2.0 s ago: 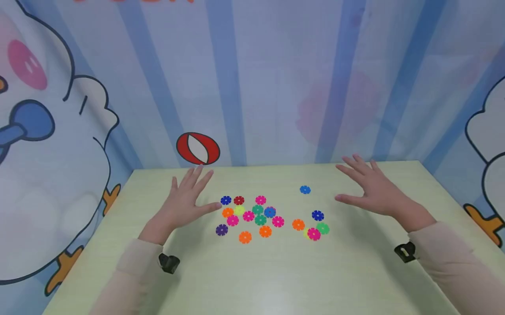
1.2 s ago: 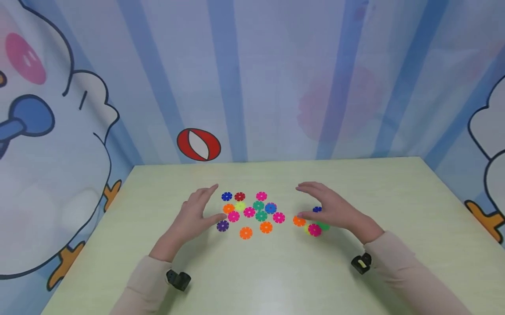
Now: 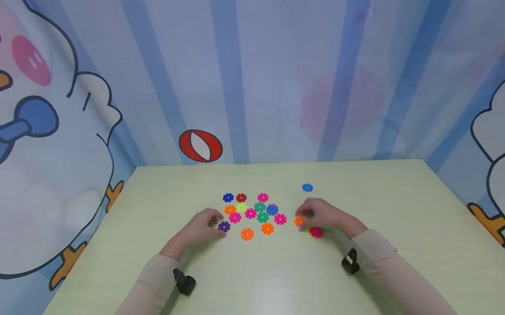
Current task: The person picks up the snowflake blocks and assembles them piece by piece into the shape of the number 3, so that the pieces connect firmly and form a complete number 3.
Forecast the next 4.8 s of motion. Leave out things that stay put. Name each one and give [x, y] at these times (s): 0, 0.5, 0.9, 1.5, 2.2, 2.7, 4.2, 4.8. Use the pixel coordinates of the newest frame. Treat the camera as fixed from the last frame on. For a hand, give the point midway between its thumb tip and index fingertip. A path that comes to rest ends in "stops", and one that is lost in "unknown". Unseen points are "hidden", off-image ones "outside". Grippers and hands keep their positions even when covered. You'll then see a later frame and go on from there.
purple snowflake block: [224, 227] [224, 226] [224, 226] [224, 225] [230, 212] [250, 211] [274, 218] [276, 219]
orange snowflake block: [300, 222] [300, 222] [299, 221] [299, 221] [300, 214] [291, 208] [285, 212] [286, 215]
left hand: [227, 221] [227, 221] [227, 221] [227, 221] [231, 207] [250, 205] [272, 211] [274, 210]
right hand: [293, 217] [294, 218] [294, 218] [294, 218] [295, 210] [288, 204] [283, 211] [284, 213]

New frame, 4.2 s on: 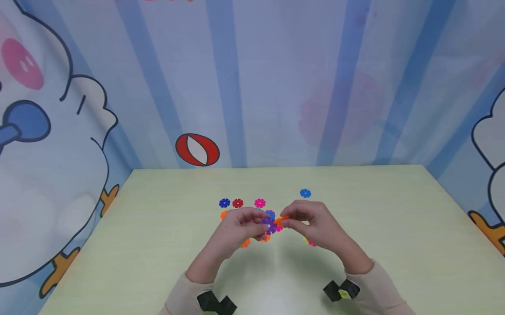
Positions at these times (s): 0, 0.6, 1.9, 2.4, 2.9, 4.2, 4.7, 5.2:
purple snowflake block: [269, 226] [271, 227] [269, 234] [270, 242] [265, 254] [262, 249] stops
orange snowflake block: [280, 220] [281, 223] [278, 229] [278, 234] [275, 240] [269, 235] stops
left hand: [268, 217] [269, 217] [268, 223] [272, 226] [276, 234] [269, 230] stops
right hand: [279, 218] [280, 220] [277, 226] [277, 229] [271, 238] [313, 211] [307, 214] [309, 216]

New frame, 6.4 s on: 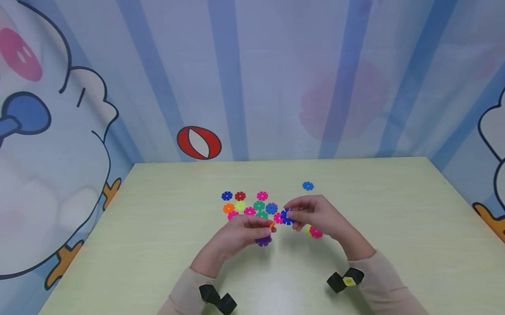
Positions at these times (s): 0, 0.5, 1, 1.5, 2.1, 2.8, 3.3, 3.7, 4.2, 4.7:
dark blue snowflake block: [287, 217] [282, 222] [280, 226] [279, 226] [278, 225] [280, 221] [282, 219] [281, 217] stops
right hand: [284, 208] [278, 213] [275, 216] [275, 217] [274, 216] [276, 213] stops

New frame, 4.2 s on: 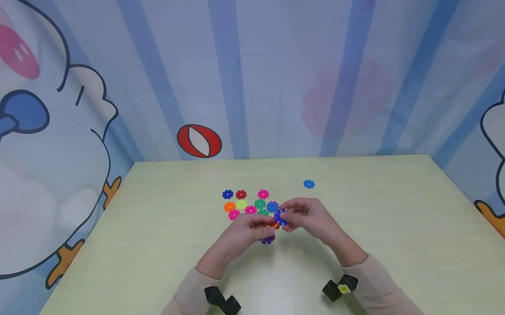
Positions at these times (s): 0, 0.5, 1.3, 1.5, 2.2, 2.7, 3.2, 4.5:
purple snowflake block: [267, 238] [267, 237] [268, 237] [268, 237] [268, 236] [268, 236] [268, 236] [272, 248]
orange snowflake block: [276, 226] [275, 225] [277, 225] [277, 224] [276, 224] [276, 224] [275, 224] [274, 236]

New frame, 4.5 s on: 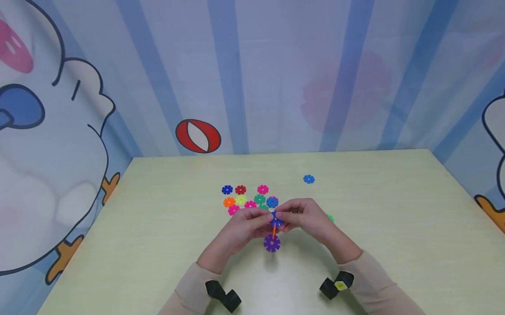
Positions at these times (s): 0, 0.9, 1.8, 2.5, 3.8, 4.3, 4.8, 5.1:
pink snowflake block: [317, 226] [317, 226] [317, 226] [317, 226] [304, 212] [291, 213] [285, 214] [283, 214]
right hand: [273, 210] [278, 209] [310, 208] [309, 217] [301, 206] [288, 207] [284, 209] [283, 208]

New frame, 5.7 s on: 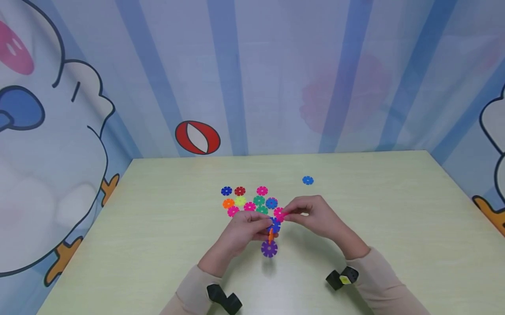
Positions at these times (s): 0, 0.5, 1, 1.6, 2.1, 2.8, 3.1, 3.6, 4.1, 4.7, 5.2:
right hand: [280, 211] [278, 214] [280, 212] [280, 214] [280, 214] [287, 209] [296, 208] [299, 215] [300, 219] [301, 220] [304, 220]

